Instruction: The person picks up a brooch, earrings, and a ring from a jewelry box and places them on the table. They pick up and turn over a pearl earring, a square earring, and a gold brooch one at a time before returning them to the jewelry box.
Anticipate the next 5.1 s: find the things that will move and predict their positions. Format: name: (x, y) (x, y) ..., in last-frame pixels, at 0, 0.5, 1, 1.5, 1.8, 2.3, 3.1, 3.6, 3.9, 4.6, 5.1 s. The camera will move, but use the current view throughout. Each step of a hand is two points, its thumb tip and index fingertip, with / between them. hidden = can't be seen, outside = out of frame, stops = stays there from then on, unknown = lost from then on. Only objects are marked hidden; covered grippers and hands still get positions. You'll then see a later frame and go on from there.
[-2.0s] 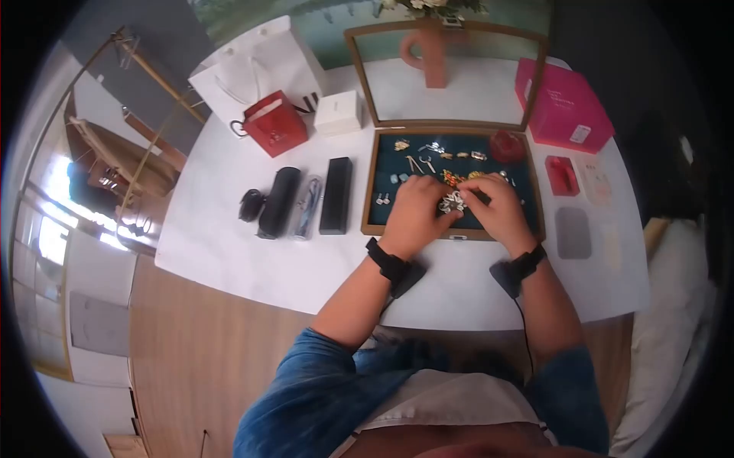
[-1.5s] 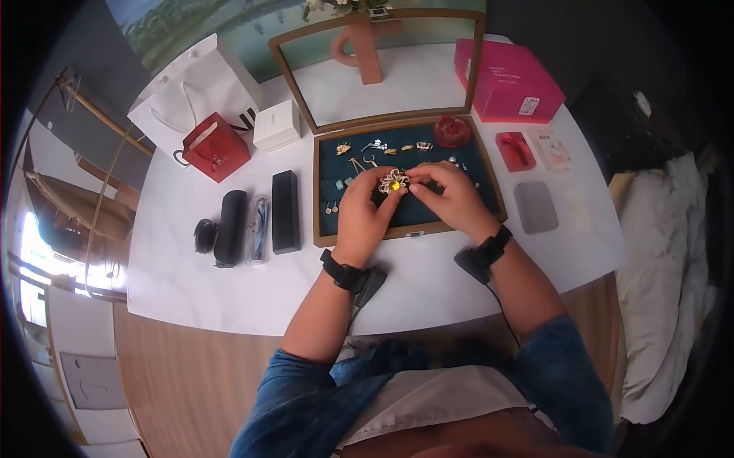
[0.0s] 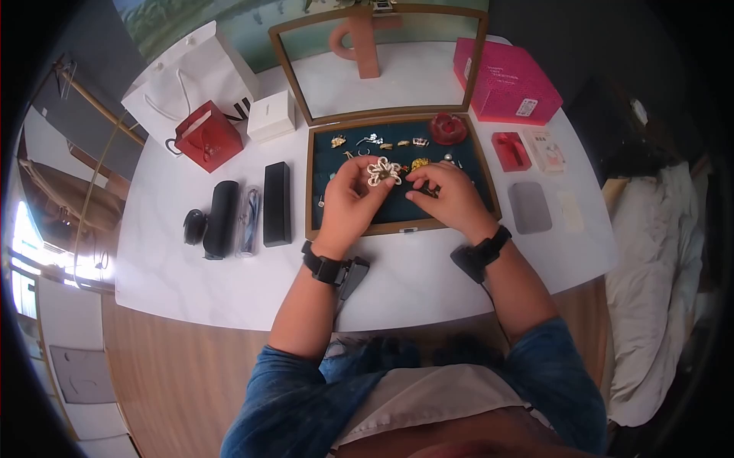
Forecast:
pearl flower brooch: (384, 172) (424, 257) (426, 266) stops
gold hoop earring: (427, 190) (431, 195) (435, 181) (402, 188) (399, 187) (398, 193) (386, 271) stops
gold hoop earring: hidden hidden hidden hidden hidden hidden hidden (445, 200) (443, 182) (438, 256) (364, 280)
left hand: (388, 183)/(379, 163) (427, 272)/(425, 254) (432, 261)/(427, 241) (395, 183)/(396, 172) (389, 181)/(394, 173) (392, 184)/(395, 175) (376, 278)/(377, 263) (380, 291)/(382, 284) (380, 294)/(381, 289) (370, 286)/(374, 271) (362, 286)/(369, 263)
right hand: (413, 195)/(413, 179) (418, 201)/(410, 180) (423, 181)/(416, 160) (410, 197)/(400, 167) (413, 189)/(408, 168) (412, 185)/(408, 174) (419, 175)/(414, 168) (451, 205)/(453, 187) (446, 182)/(442, 179) (437, 261)/(438, 258) (371, 285)/(369, 279)

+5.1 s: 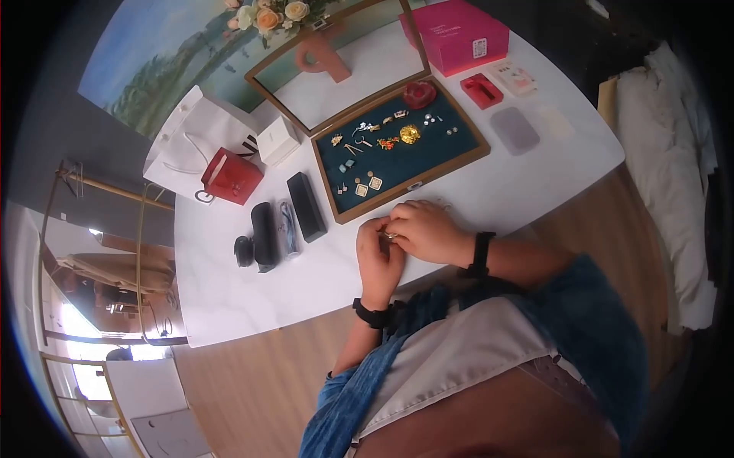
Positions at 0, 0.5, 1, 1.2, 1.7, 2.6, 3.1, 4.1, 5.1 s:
pair of pearl stud earrings: (451, 131) (452, 130) (444, 121) (446, 123) (442, 127) hidden hidden (454, 200) (454, 200)
square drop earring: (375, 182) (375, 182) (375, 182) (375, 182) (375, 182) (375, 182) (371, 171) (413, 213) (413, 213)
left hand: (391, 244)/(389, 222) (389, 245)/(392, 225) (393, 239)/(394, 230) (393, 238)/(394, 231) (394, 237)/(394, 232) (394, 236)/(395, 230) (393, 239)/(394, 233) (384, 236)/(384, 226) (351, 172)/(350, 170)
right hand: (396, 238)/(393, 234) (451, 134)/(448, 126) (450, 124)/(449, 122) (452, 126)/(450, 125) (449, 134)/(444, 133) (388, 181)/(383, 166) (367, 167)/(368, 164) (475, 176)/(470, 173) (493, 179)/(491, 183)

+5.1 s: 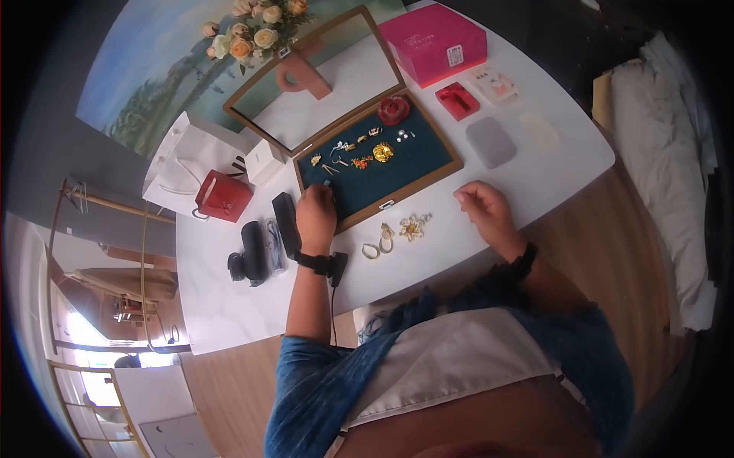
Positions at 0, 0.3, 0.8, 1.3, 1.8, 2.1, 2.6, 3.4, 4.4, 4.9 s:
square drop earring: (329, 204) (328, 202) (349, 247) stops
pair of small pearl drop earrings: (319, 210) (319, 210) (319, 210) (318, 209) (301, 205) (338, 252) (338, 262) stops
teal stone earring: (326, 183) (326, 183) (326, 183) (326, 183) (326, 183) (326, 183) (326, 183) (315, 183) (315, 171) (326, 184)
left hand: (327, 194)/(326, 191) (322, 200)/(322, 199) (345, 241)/(343, 238) (318, 211)/(318, 205) (308, 201)/(306, 197) (338, 252)/(337, 246) (320, 213)/(314, 202) (313, 187)/(309, 180) (319, 176)/(312, 171) (325, 188)/(320, 180)
right hand: (460, 197)/(459, 201) (457, 200)/(456, 204) (451, 202)/(452, 204) (452, 203)/(452, 203) (452, 204)/(451, 204) (451, 205)/(451, 204) stops

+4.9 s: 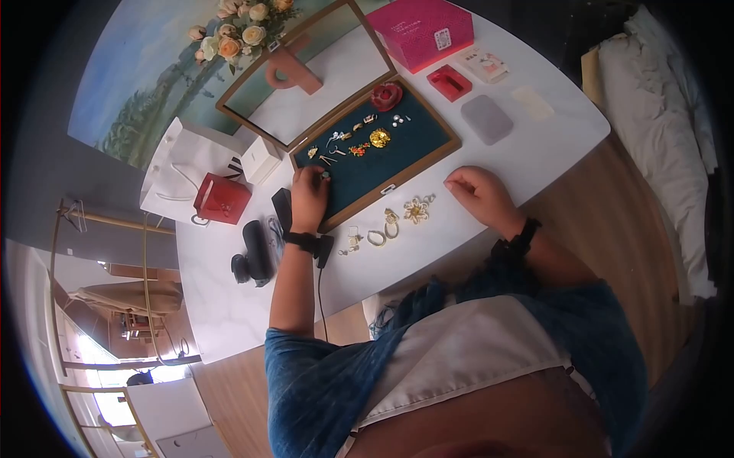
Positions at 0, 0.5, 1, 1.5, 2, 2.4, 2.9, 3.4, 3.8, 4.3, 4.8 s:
teal stone earring: (325, 175) (307, 180) (366, 240) (370, 250) stops
teal stone earring: (321, 180) (321, 180) (321, 180) (321, 180) (319, 180) (305, 188) (371, 223) stops
left hand: (324, 179)/(319, 171) (311, 184)/(305, 178) (367, 247)/(364, 235) (333, 212)/(324, 200) (321, 184)/(315, 179) (308, 193)/(305, 186) (369, 229)/(366, 222) (313, 181)/(309, 175) (313, 180)/(314, 178) (318, 164)/(313, 157) (319, 156)/(317, 154)

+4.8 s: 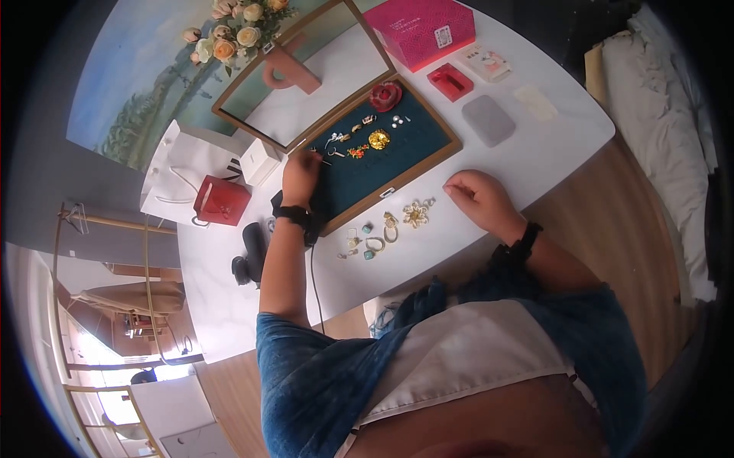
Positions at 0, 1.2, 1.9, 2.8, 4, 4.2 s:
pair of long stick earrings: (329, 156) (337, 155) (384, 205) (454, 195) (456, 198) (450, 201)
pair of chunky gold earrings: (351, 132) (351, 132) (351, 132) hidden (335, 164) (319, 241)
left hand: (317, 158)/(315, 156) (330, 153)/(329, 153) (382, 206)/(381, 200) (376, 150)/(376, 135) (329, 168)/(328, 165) (316, 247)/(313, 244)

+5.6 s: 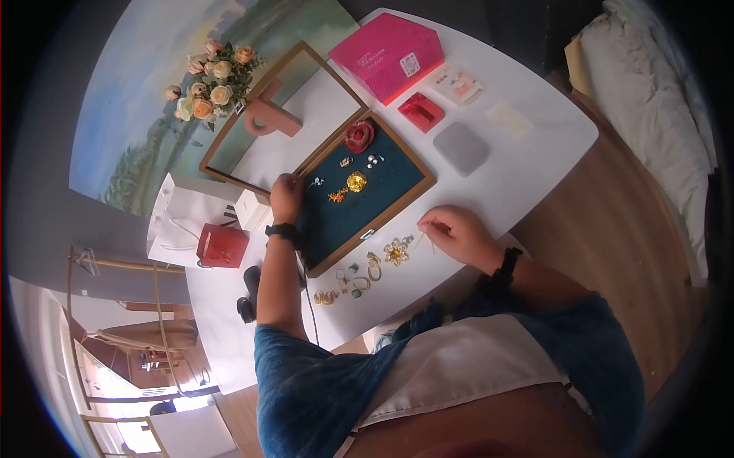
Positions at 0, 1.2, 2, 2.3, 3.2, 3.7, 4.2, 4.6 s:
small gold leaf brooch: (298, 180) hidden (378, 282) stops
silver sprig brooch: (317, 182) (392, 289) (398, 276) stops
round gold brooch: (357, 181) (357, 181) (357, 181) (357, 181) (357, 177) (331, 189) (341, 314) (341, 304)
left hand: (303, 182)/(295, 179) (384, 292)/(385, 287) (352, 190)/(336, 172) (353, 164)/(344, 157) (360, 185)/(357, 168) (323, 185)/(327, 179) (336, 319)/(337, 306) (328, 308)/(328, 293)

